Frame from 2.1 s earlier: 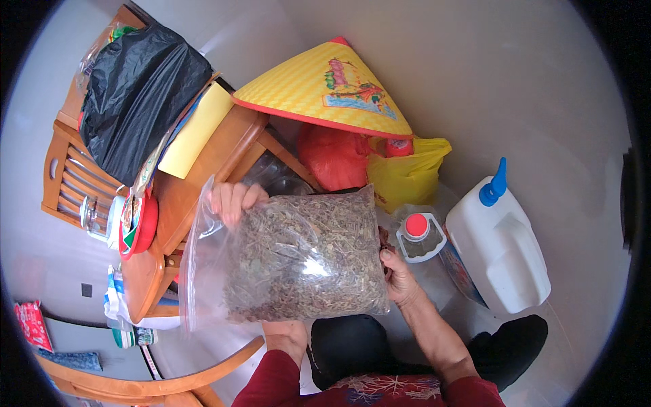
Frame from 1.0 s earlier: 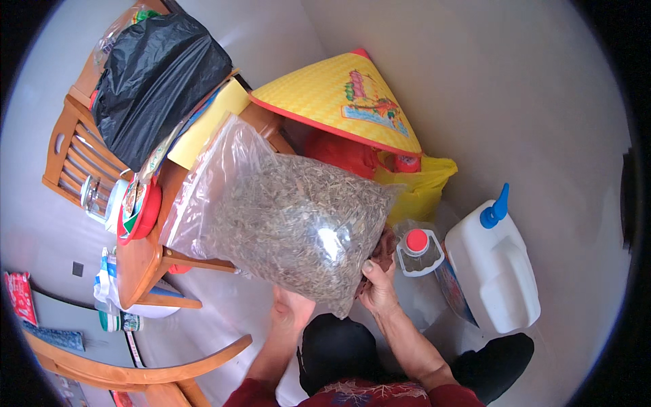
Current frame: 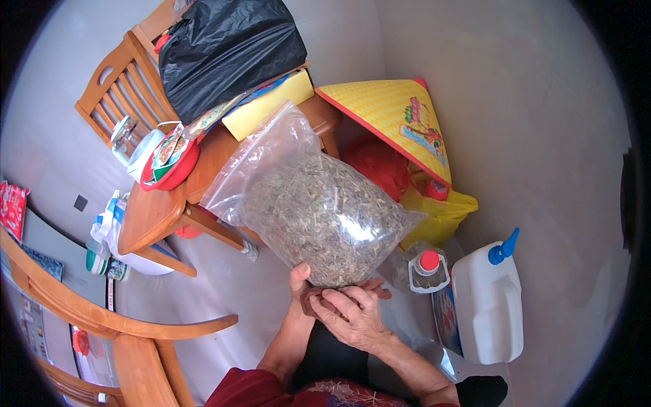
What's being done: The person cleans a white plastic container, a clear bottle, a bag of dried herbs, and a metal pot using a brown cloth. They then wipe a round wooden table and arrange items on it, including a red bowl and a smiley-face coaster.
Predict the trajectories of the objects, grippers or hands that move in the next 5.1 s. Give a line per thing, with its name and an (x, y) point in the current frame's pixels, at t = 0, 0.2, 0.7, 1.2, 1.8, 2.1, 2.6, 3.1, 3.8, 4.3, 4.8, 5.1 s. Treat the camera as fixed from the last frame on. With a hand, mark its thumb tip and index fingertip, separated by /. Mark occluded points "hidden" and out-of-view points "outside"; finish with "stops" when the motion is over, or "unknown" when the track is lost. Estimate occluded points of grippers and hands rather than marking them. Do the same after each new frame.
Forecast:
clear plastic bag of dried herbs: (315, 209) (309, 206) (331, 205) (337, 200) (337, 230) (293, 225) (345, 229) (368, 178) (376, 156) (372, 170) stops
brown cloth: (341, 295) (336, 273) (347, 263) (351, 235) (407, 196) (355, 258) (366, 299) (369, 315) (385, 321) (391, 288) (305, 206) (323, 205)
left hand: (304, 267)/(322, 240) (312, 275)/(316, 246) (335, 291)/(324, 243) (345, 284)/(339, 243) (331, 295)/(325, 255) (293, 275)/(284, 250) (343, 263)/(326, 237) (373, 188)/(355, 174) (375, 163)/(361, 156) (375, 223)/(364, 208) (332, 196)/(325, 181) (342, 211)/(342, 195)
right hand: (330, 312)/(318, 296) (350, 283)/(350, 258) (322, 285)/(314, 262) (342, 256)/(338, 231) (405, 207)/(418, 190) (353, 275)/(365, 256) (365, 307)/(369, 294) (371, 323)/(377, 309) (381, 325)/(386, 314) (394, 287)/(398, 277) (353, 269)/(360, 244) (361, 247)/(362, 225)

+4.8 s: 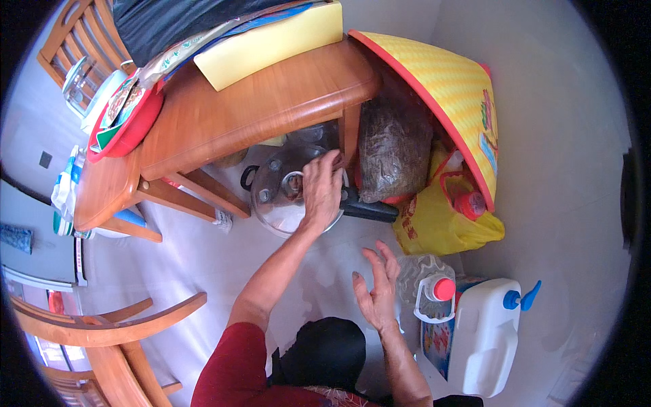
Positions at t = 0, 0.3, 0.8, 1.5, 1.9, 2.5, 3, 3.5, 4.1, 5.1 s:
brown cloth: (303, 183) (324, 181) (321, 155) (325, 152) (272, 165) (260, 162) (305, 168) (296, 214) (270, 189) (254, 206)
left hand: (340, 176)/(334, 156) (347, 193)/(349, 173) (324, 167)/(334, 158) (333, 166)/(340, 156) (272, 161)/(278, 150) (281, 162)/(278, 153) (333, 182)/(333, 176) (311, 237)/(312, 219) (288, 203)/(284, 184) (265, 222)/(257, 201)
right hand: (356, 279)/(369, 250) (365, 247)/(372, 222) (363, 233)/(365, 209) (360, 242)/(366, 207) stops

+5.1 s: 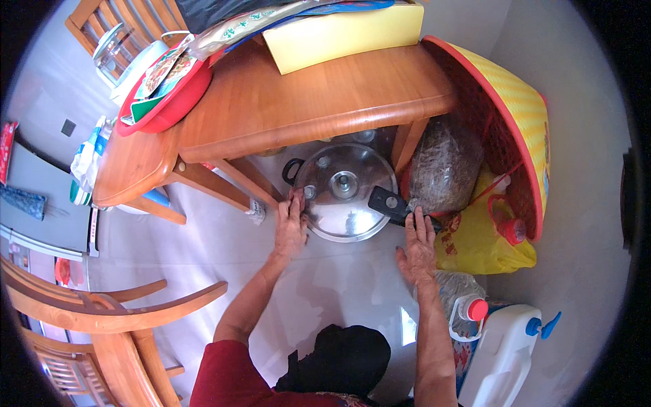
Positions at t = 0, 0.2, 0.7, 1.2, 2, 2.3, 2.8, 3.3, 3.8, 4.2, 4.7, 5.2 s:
brown cloth: (295, 201) (319, 221) (338, 219) (355, 223) (298, 168) (305, 216) (247, 196) (316, 116) (387, 115) (196, 148) (421, 150) (233, 164)
left hand: (304, 219)/(299, 196) (324, 242)/(321, 217) (379, 218)/(373, 187) (381, 246)/(390, 227) (302, 169)/(300, 160) (301, 215)/(295, 205) (262, 192)/(235, 179) (370, 106)/(389, 75) (382, 124)/(399, 97) (216, 142)/(200, 120) (415, 160)/(429, 148) (252, 172)/(256, 154)
right hand: (402, 251)/(411, 216) (403, 251)/(412, 216) (402, 252)/(412, 215) (401, 252)/(411, 214) (402, 252)/(411, 215) (406, 254)/(413, 215) (400, 249)/(410, 214) (378, 279)/(382, 259) (379, 310)/(379, 299) (374, 332)/(374, 315) stops

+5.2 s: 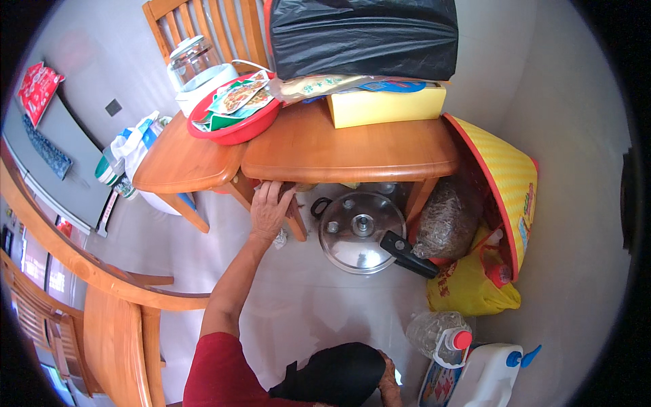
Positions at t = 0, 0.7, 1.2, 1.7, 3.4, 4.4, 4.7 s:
brown cloth: (277, 189) (284, 170) (361, 165) (414, 152) (273, 203) (240, 236) hidden
wooden slat-back chair: (107, 297) (107, 297) (107, 297) (107, 297) (107, 297) (66, 284) (68, 271)
left hand: (290, 200)/(297, 185) (294, 173)/(294, 156) (387, 164)/(407, 140) (412, 180)/(421, 152) (245, 217)/(287, 201) unknown
right hand: (367, 361)/(367, 350) (363, 354)/(362, 343) (368, 356)/(367, 343) (368, 363)/(369, 356) (260, 258)/(258, 207) (238, 191)/(243, 201) unknown

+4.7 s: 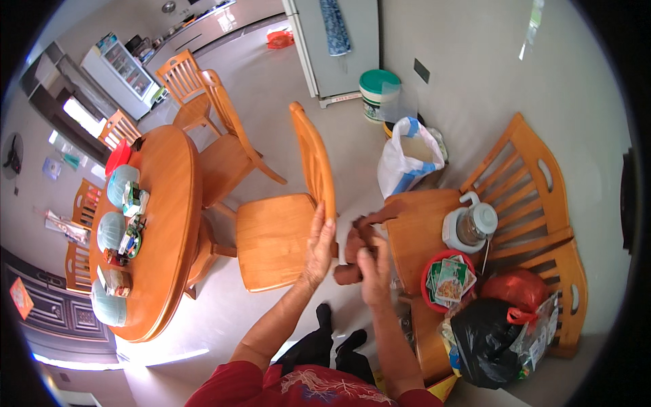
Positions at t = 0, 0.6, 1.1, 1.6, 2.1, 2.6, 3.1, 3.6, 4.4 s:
brown cloth: (358, 244) (347, 155) (285, 120) (320, 151) (366, 199) (344, 166) (343, 156) (307, 166) (242, 254)
wooden slat-back chair: (305, 219) (314, 212) (317, 206) (315, 212) (318, 213) (327, 210) (332, 208) (320, 221) (294, 276)
left hand: (330, 220)/(325, 204) (361, 246)/(334, 209) (358, 255)/(335, 215) (367, 249)/(342, 209) (325, 268)/(333, 275) (349, 250)/(378, 257) (354, 254)/(356, 259) (327, 270)/(331, 274) (284, 322)/(285, 327)
right hand: (359, 252)/(364, 233) (345, 154)/(340, 149) (296, 123)/(293, 120) (333, 178)/(326, 170) (350, 197)/(364, 178) (327, 151)/(334, 142) (327, 145)/(328, 146) (291, 152)/(293, 150) (228, 233)/(246, 222)

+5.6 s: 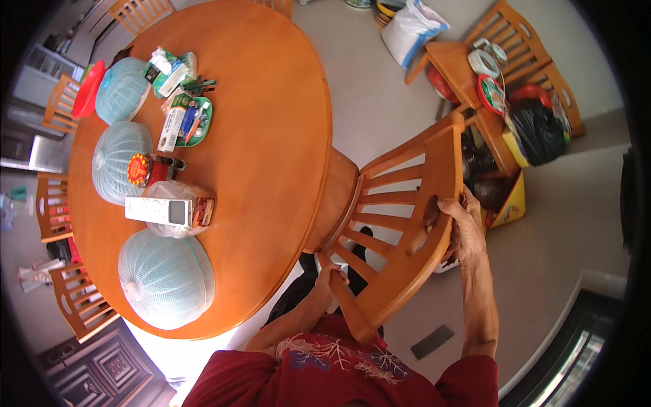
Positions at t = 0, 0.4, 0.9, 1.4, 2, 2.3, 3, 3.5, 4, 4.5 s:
brown cloth: (442, 222) (424, 253) (395, 270) (410, 264) (411, 183) (430, 178) (391, 183) (399, 181) (272, 131) (260, 22)
wooden slat-back chair: (376, 209) (369, 226) (351, 235) (361, 231) (342, 248) (351, 250) (352, 240) (368, 221) (350, 218) (349, 220)
left hand: (339, 264)/(336, 268) (321, 272)/(320, 275) (307, 281)/(305, 285) (299, 273)/(304, 277) (296, 278)/(309, 275) (292, 281)/(309, 275) (294, 378)/(283, 361) (393, 248)/(387, 251) (385, 238)/(378, 249) (381, 236)/(381, 245)
right hand: (443, 200)/(442, 187) (424, 227)/(427, 205) (399, 245)/(407, 222) (408, 237)/(411, 214) (411, 213)/(410, 206) (445, 171)/(445, 165) (382, 169)/(371, 175) (382, 161)/(379, 170) (305, 152)/(288, 138) (268, 45)/(260, 36)

